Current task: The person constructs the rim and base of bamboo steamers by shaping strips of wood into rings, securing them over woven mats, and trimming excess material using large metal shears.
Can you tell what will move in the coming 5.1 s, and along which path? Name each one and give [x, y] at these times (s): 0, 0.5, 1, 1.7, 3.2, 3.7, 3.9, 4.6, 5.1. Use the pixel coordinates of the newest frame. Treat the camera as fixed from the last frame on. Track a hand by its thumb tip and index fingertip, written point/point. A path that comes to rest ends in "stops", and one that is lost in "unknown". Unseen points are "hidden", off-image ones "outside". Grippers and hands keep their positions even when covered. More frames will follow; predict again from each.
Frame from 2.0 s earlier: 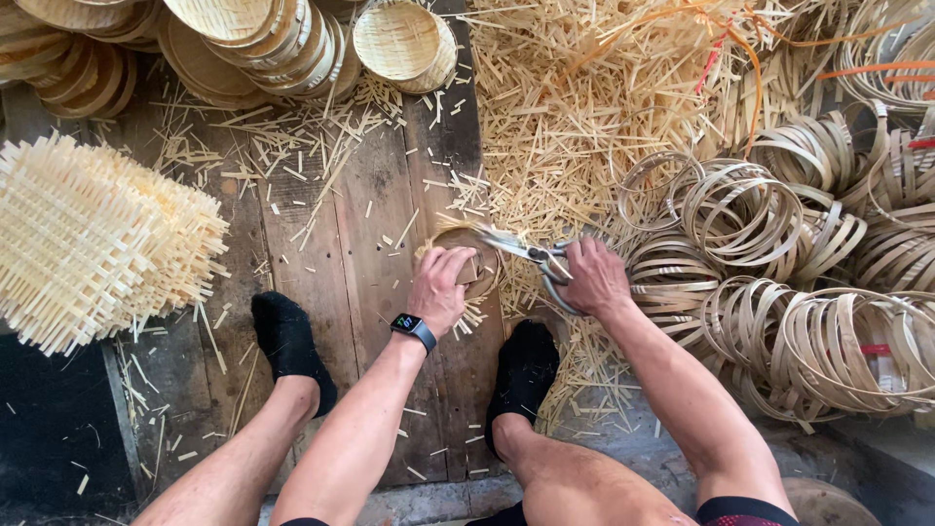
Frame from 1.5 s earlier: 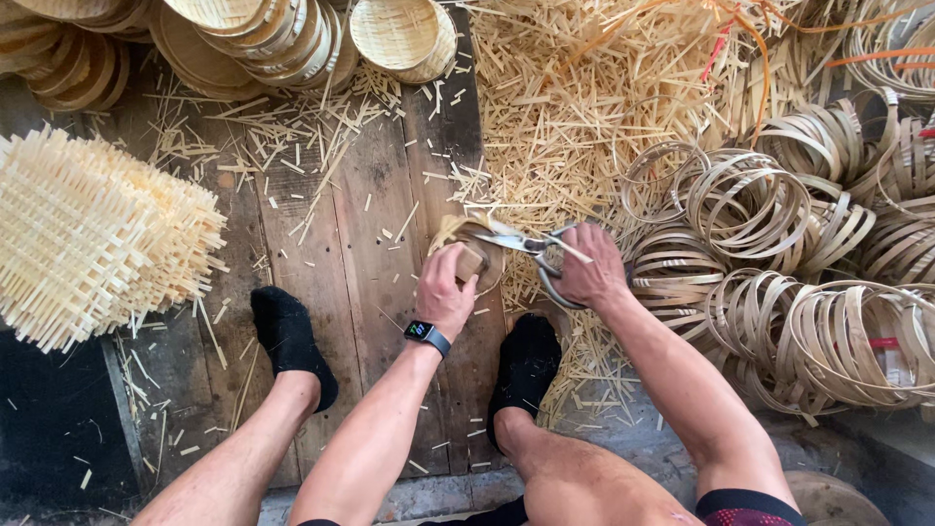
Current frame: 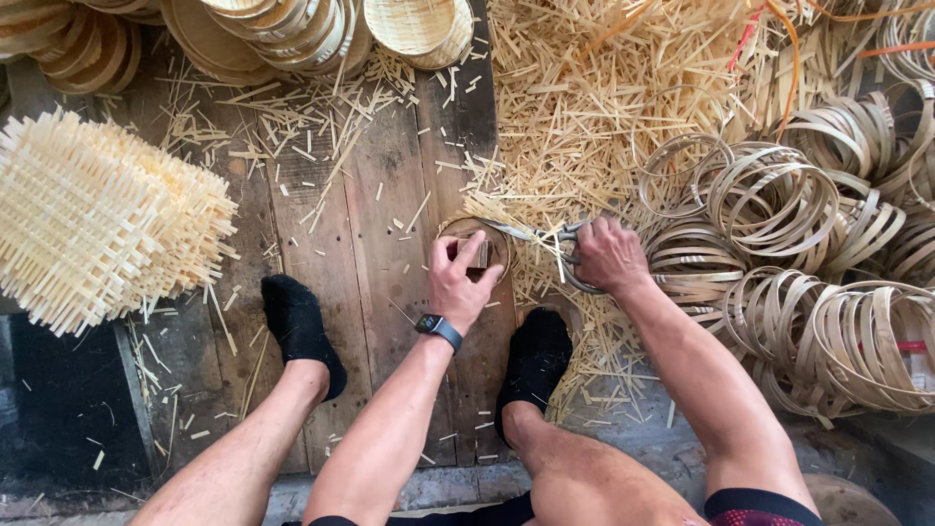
large metal shears: [546, 244] [541, 241] [579, 210] [564, 219] stops
round wooden mold with block handle: [475, 250] [475, 257] [478, 257] [484, 268] [516, 273] [469, 274] [464, 264] [456, 263] hidden
round woven bamboo tray: [472, 251] [472, 255] [476, 256] [481, 274] [365, 145] [418, 11] stops
woven bamboo mat: hidden hidden hidden hidden [72, 216] [72, 216] [72, 216] [43, 214] [443, 262]
left hand: [491, 270]/[481, 235] [484, 273]/[481, 238] [482, 265]/[476, 226] [464, 234]/[460, 234] [292, 123]/[321, 139] [451, 245]/[459, 260] [417, 244]/[412, 238] [18, 255]/[17, 260] [407, 261]/[380, 244]
right hand: [579, 253]/[594, 234] [554, 257]/[586, 231] [587, 246]/[618, 223] [510, 252]/[513, 256] [534, 262]/[528, 270] [511, 259]/[483, 263] [491, 259]/[480, 263] [480, 268]/[476, 278] [495, 249]/[490, 247]

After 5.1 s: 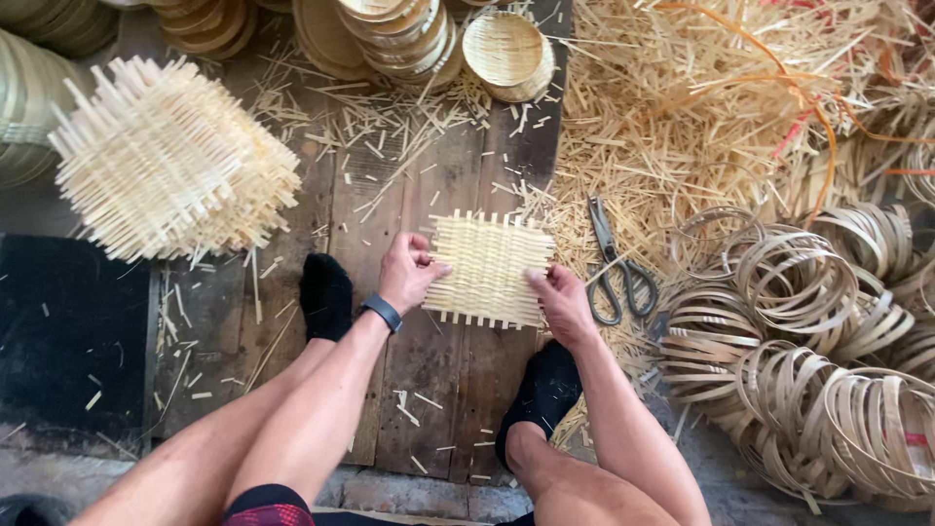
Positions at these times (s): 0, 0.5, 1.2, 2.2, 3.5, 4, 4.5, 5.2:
thin bamboo ring: hidden hidden [622, 224] [518, 343] [511, 281] [488, 272] stops
left hand: [448, 263]/[426, 242] [454, 264]/[427, 232] [543, 308]/[559, 291] [482, 238]/[495, 296] [479, 243]/[478, 244] [455, 263]/[450, 258] stops
right hand: [533, 270]/[526, 268] [532, 274]/[540, 270] [651, 247]/[646, 244] [513, 288]/[507, 280] [559, 276]/[559, 272] [527, 268]/[532, 259] stops

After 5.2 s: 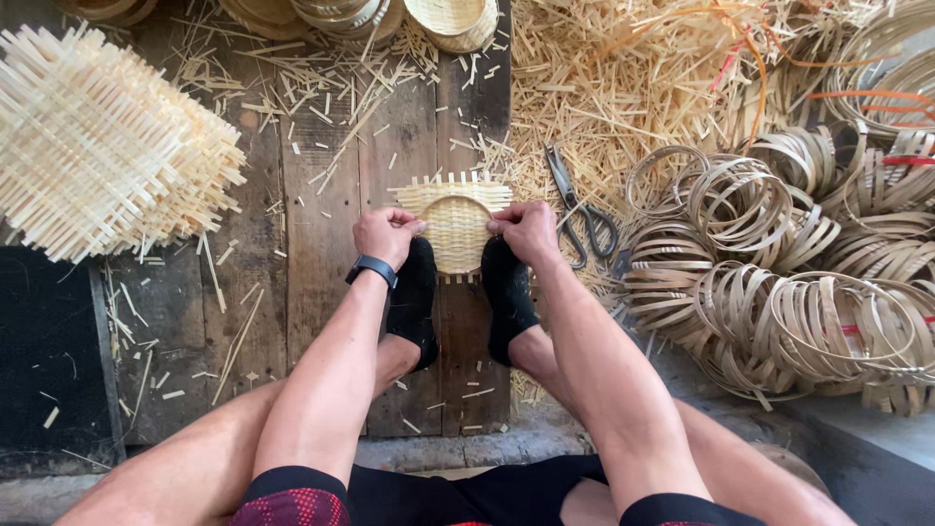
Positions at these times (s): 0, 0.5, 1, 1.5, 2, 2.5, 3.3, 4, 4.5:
large metal shears: [573, 205] [573, 205] [573, 205] [573, 205] [601, 209] [595, 222] [548, 216] [544, 211] [539, 209]
round wooden mold with block handle: hidden hidden hidden hidden [468, 230] [487, 207] [486, 216] stops
woven bamboo mat: [453, 229] [473, 231] [470, 225] [471, 231] [481, 241] [503, 203] [496, 202] [492, 206] [499, 209]
left hand: [421, 225]/[412, 222] [471, 205]/[468, 193] [465, 189]/[458, 195] [467, 194]/[461, 198] [454, 266]/[455, 258] [480, 228]/[481, 195] [485, 228]/[473, 198] [493, 229]/[474, 199] [487, 237]/[490, 204]
right hand: [491, 225]/[498, 217] [457, 265]/[456, 285] [487, 226]/[492, 232] [520, 191]/[528, 207] [594, 249]/[609, 238] [569, 260]/[581, 254] [555, 241]/[577, 221] [557, 230]/[575, 214] [557, 229]/[578, 209]

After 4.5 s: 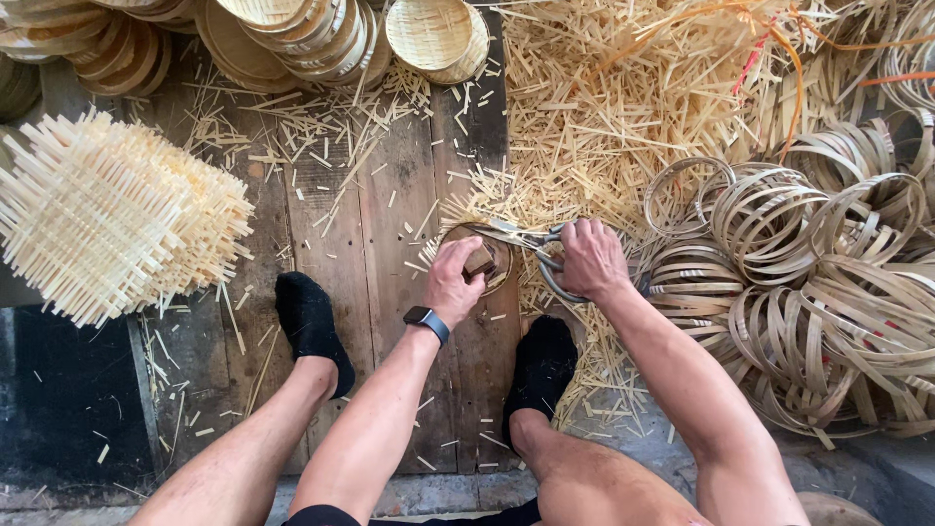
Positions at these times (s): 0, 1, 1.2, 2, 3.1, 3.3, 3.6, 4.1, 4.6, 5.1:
large metal shears: [532, 243] [545, 244] [534, 243] [525, 239] [580, 216] stops
round wooden mold with block handle: [476, 256] [467, 255] [468, 259] [467, 264] [485, 281] [485, 280] [487, 278] [481, 267] [480, 279] [488, 286]
woven bamboo mat: [475, 254] [466, 253] [468, 257] [468, 262] [481, 283] [481, 282] [483, 282] [479, 268] [474, 276] [483, 282]
left hand: [478, 274]/[478, 240] [471, 274]/[471, 236] [473, 276]/[476, 239] [461, 278]/[488, 262] [462, 262]/[452, 256] [463, 261]/[453, 256] [460, 261]/[451, 256] [459, 285]/[465, 286] [452, 288]/[453, 286] [456, 293]/[457, 287]
right hand: [558, 258]/[581, 236] [568, 254]/[584, 236] [544, 263]/[575, 237] [550, 258]/[573, 237] [515, 258]/[520, 263] [518, 258]/[520, 264] [514, 258]/[517, 266] [505, 280]/[509, 290] [541, 230]/[551, 217] [518, 245]/[517, 249]

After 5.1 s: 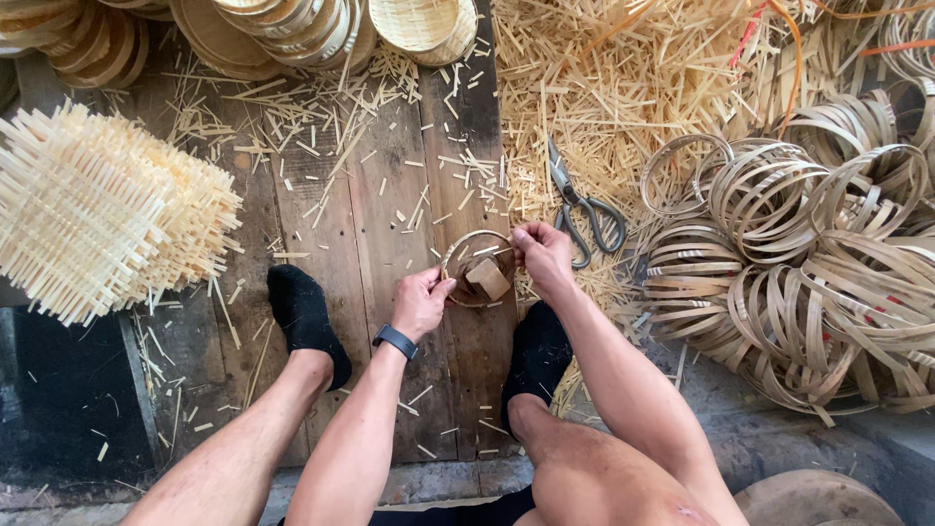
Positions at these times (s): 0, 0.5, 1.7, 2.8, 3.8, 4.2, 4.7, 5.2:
large metal shears: [576, 202] [571, 205] [577, 248] [600, 220] stops
round wooden mold with block handle: [484, 273] [475, 271] [475, 266] [508, 281] [454, 256] stops
woven bamboo mat: [479, 269] [472, 271] [472, 267] [380, 186] outside stops
woven bamboo mat: hidden hidden hidden [65, 216] [59, 214] [75, 213] [199, 159] [258, 147]
woven bamboo mat: hidden hidden hidden hidden hidden hidden [220, 181] [281, 156]
left hand: [452, 281]/[453, 275] [447, 277]/[451, 276] [445, 273]/[451, 271] [323, 144]/[341, 154] [88, 203]/[82, 204] [29, 260]/[23, 271] [140, 152]/[131, 171] [192, 142]/[190, 140]
right hand: [513, 230]/[512, 234] [582, 259]/[595, 233] [575, 279]/[600, 273] [524, 267]/[522, 270] [481, 257]/[474, 266] [483, 260]/[477, 264] [516, 241]/[508, 243] [518, 243]/[509, 250]

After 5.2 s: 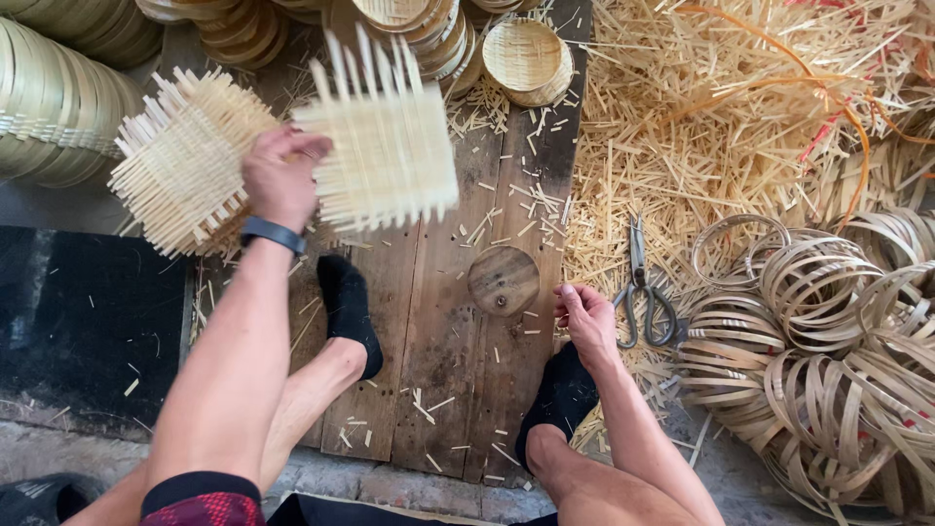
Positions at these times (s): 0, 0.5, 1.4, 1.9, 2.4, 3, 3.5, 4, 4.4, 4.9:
woven bamboo mat: [380, 150] [436, 170] [509, 272] stops
woven bamboo mat: [377, 164] [383, 180] [392, 208] stops
thin bamboo ring: hidden hidden [748, 249] [750, 251] [720, 249] [596, 277] [565, 334] [552, 336] [541, 323] [531, 306]
left hand: [321, 135]/[318, 133] [370, 154]/[369, 155] [476, 281]/[470, 266] [456, 253]/[411, 224] [473, 241]/[451, 217] [562, 244]/[578, 254] [532, 232]/[533, 293] [513, 245]/[525, 287] [515, 259]/[519, 274] [500, 244]/[504, 265]
right hand: [566, 287]/[555, 292] [575, 275]/[560, 270] [540, 283]/[548, 280] [703, 280]/[710, 267] [692, 249]/[688, 250] [578, 278]/[600, 253] [553, 295]/[550, 279] [551, 286]/[549, 278] [584, 276]/[570, 296] [580, 285]/[571, 300]

